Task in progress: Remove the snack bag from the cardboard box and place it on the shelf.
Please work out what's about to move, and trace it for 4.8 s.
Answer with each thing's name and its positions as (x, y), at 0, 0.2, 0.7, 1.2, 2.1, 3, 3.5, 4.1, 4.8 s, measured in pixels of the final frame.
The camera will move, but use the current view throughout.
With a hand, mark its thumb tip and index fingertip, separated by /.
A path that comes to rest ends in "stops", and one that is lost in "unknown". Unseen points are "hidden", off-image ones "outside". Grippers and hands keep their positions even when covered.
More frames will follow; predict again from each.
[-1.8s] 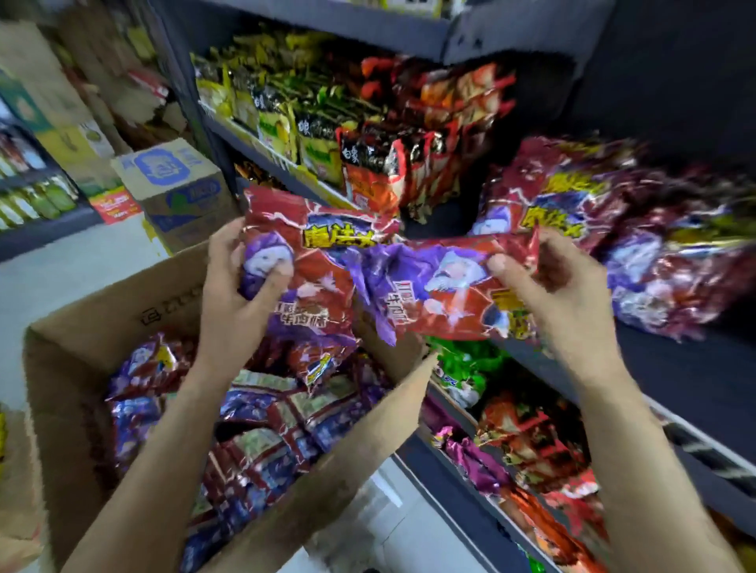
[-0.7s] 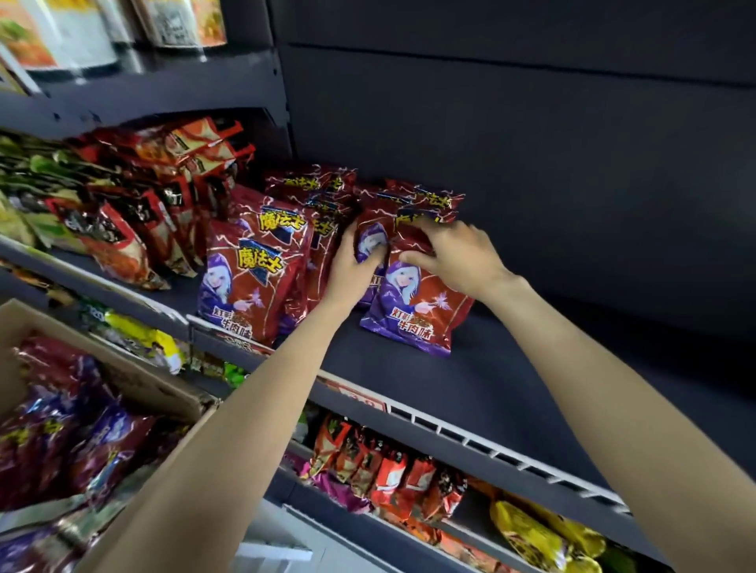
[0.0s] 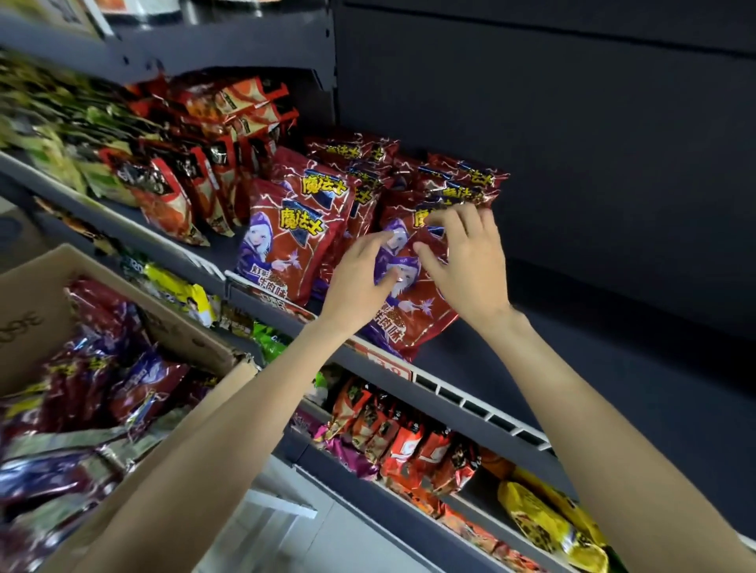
red and purple snack bag: (413, 301) (375, 311) (375, 311) (375, 311) (375, 311) (375, 311) (375, 311) hidden hidden
red and purple snack bag: hidden hidden hidden (50, 397) outside (394, 291) (413, 309) (421, 293) (393, 330)
red and purple snack bag: (148, 386) (148, 386) (148, 386) (136, 396) (93, 330) (553, 290) (563, 291) (532, 272) (450, 280)
left hand: (397, 266)/(392, 229) (321, 273)/(330, 265) (34, 448)/(42, 424) (40, 417)/(30, 386) outside (425, 259)/(432, 211) (431, 343)/(458, 275) (442, 300)/(455, 265) (451, 242)/(461, 208)
right hand: (421, 239)/(434, 219) (350, 272)/(352, 270) (128, 382)/(108, 380) (167, 375)/(122, 372) (82, 298)/(104, 298) (609, 266)/(593, 267) (608, 265)/(592, 280) (545, 332)/(529, 304) (472, 310)/(517, 243)

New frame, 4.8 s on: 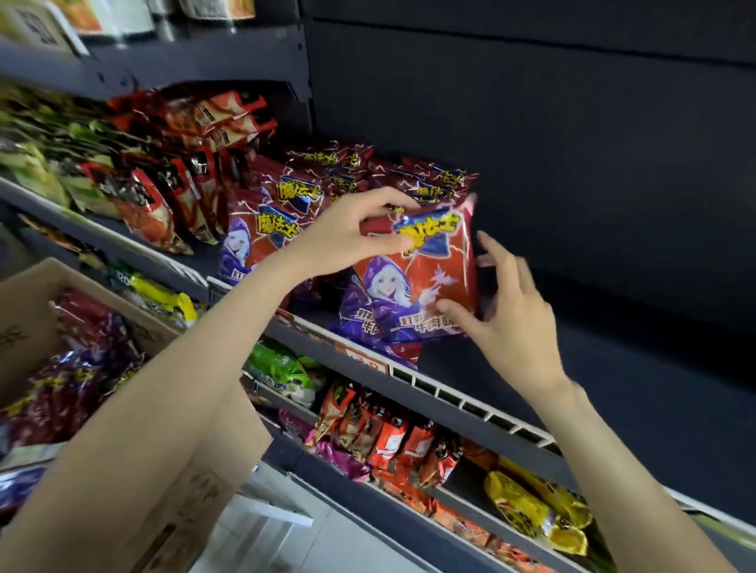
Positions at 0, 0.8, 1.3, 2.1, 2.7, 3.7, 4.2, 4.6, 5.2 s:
red and purple snack bag: (416, 274) (397, 264) (372, 287) stops
red and purple snack bag: hidden hidden hidden outside (30, 424) (127, 322) (395, 286) (508, 279) (533, 240)
red and purple snack bag: hidden hidden hidden (44, 399) (68, 398) (265, 321) (500, 273) (566, 228) (534, 191)
left hand: (414, 239)/(422, 206) (368, 299)/(381, 233) (316, 292)/(324, 275) outside (13, 428)/(19, 396) (115, 287)/(113, 271) (397, 231)/(373, 204) (497, 246)/(498, 232) (507, 215)/(491, 190)
right hand: (437, 301)/(476, 237) (393, 277)/(425, 254) (372, 302)/(385, 270) (59, 399)/(67, 365) (55, 388)/(77, 367) (277, 260)/(316, 251) (542, 232)/(535, 226) (593, 230)/(600, 222) (598, 234)/(600, 218)

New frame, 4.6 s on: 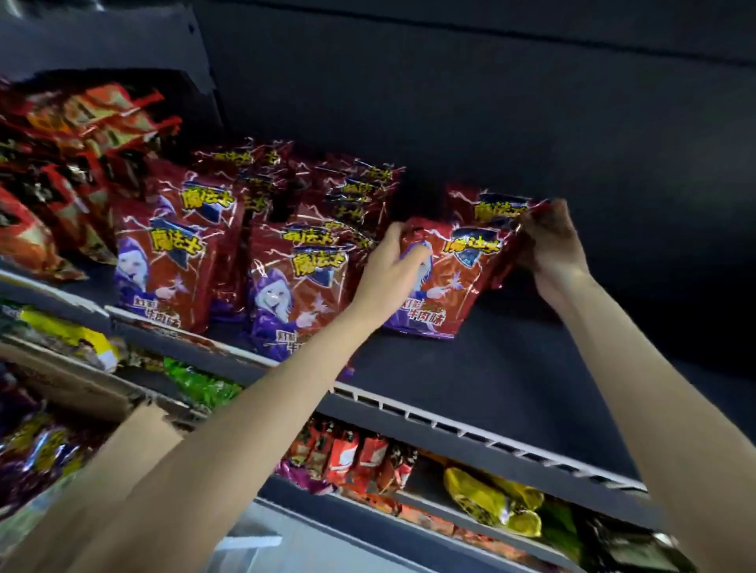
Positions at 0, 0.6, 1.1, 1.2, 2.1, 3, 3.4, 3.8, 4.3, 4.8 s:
red and purple snack bag: (443, 278) (466, 232) (468, 204) stops
red and purple snack bag: (496, 219) (464, 182) (464, 182) (464, 182) hidden hidden hidden hidden hidden hidden
red and purple snack bag: hidden hidden hidden hidden outside outside outside (154, 327) (394, 273) (500, 283)
red and purple snack bag: hidden hidden hidden hidden outside outside (67, 365) (418, 301) (462, 254) (470, 221)
left hand: (428, 244)/(428, 229) (439, 208)/(421, 183) (401, 242)/(406, 205) (304, 265)/(309, 233) outside outside outside (101, 246)/(103, 256) (384, 201)/(374, 210) (509, 279)/(504, 244)
right hand: (521, 219)/(526, 211) (526, 221)/(527, 205) (408, 235)/(397, 232) (328, 256)/(324, 260) outside outside (54, 311)/(81, 309) (462, 257)/(464, 260) (489, 234)/(510, 234) (536, 248)/(527, 256)

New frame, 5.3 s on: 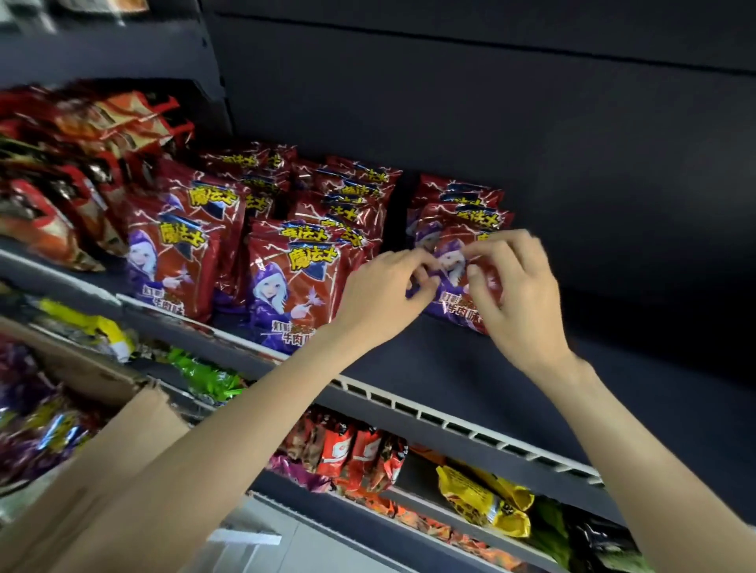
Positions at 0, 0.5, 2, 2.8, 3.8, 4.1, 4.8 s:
red and purple snack bag: hidden hidden outside (166, 327) (383, 313) (433, 310) (423, 300)
red and purple snack bag: outside outside outside (301, 304) (506, 269) stops
left hand: (435, 277)/(436, 267) outside outside (70, 311)/(94, 312) unknown
right hand: (476, 261)/(470, 248) (22, 382)/(36, 378) outside (313, 301)/(329, 289) (508, 297)/(495, 268) (473, 312)/(481, 307) (211, 353)/(209, 348)

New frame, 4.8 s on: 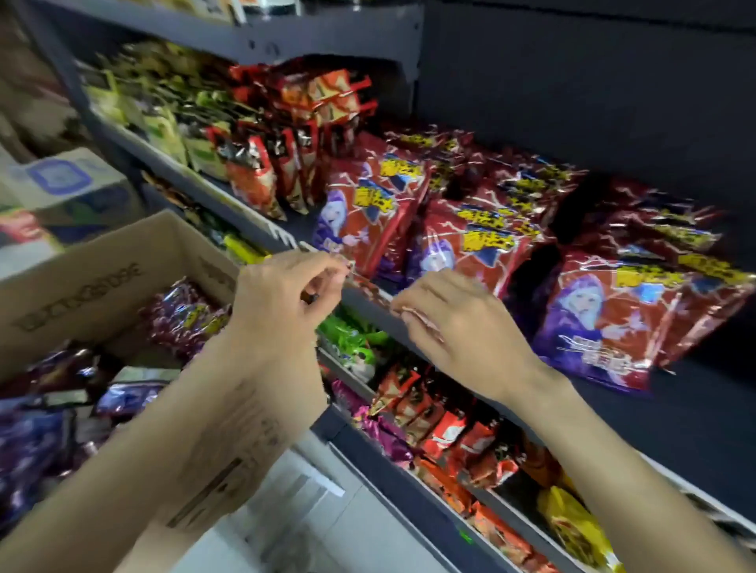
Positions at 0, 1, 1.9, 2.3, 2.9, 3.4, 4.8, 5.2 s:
red and purple snack bag: (136, 392) (151, 391) (107, 293) (227, 267) (519, 296) (590, 305) hidden hidden
red and purple snack bag: hidden (205, 387) (156, 259) (333, 286) (726, 359) (697, 343) hidden hidden
red and purple snack bag: hidden hidden hidden hidden hidden hidden (172, 402) (218, 410)
left hand: (340, 268)/(343, 271) (111, 435)/(161, 378) (70, 259)/(82, 270) (187, 212)/(201, 228) (489, 222)/(487, 225) (663, 273)/(629, 228) (83, 383)/(94, 373) (111, 428)/(132, 401)
right hand: (408, 307)/(399, 303) (217, 390)/(191, 365) (235, 251)/(223, 251) (366, 350)/(384, 289) outside (695, 246)/(684, 224) (178, 340)/(176, 335) (190, 394)/(162, 397)

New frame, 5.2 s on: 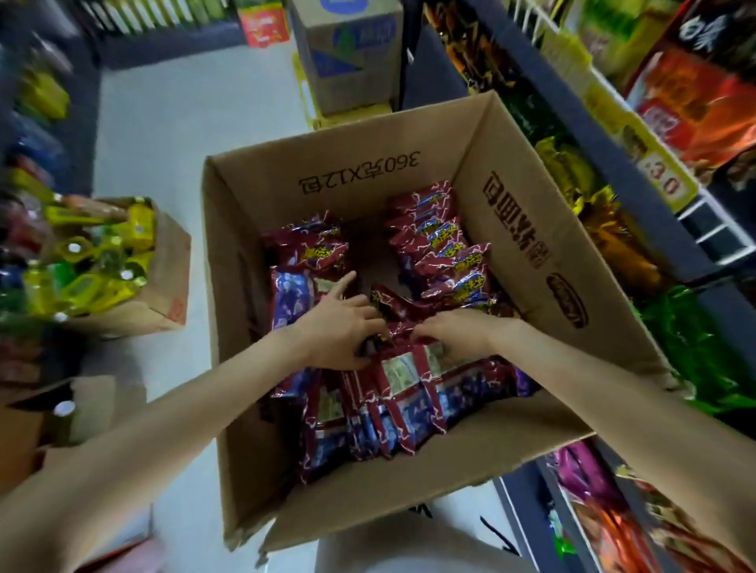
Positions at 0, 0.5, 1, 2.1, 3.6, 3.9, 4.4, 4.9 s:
red and purple snack bag: (408, 396) (420, 378) (421, 374) outside outside outside outside outside
red and purple snack bag: (458, 378) (466, 351) (453, 312) outside hidden hidden hidden hidden
left hand: (372, 357)/(389, 330) (407, 370)/(417, 347) (396, 363)/(425, 347) outside outside outside outside outside
right hand: (441, 349)/(408, 332) (452, 336)/(442, 290) (453, 318)/(448, 283) unknown

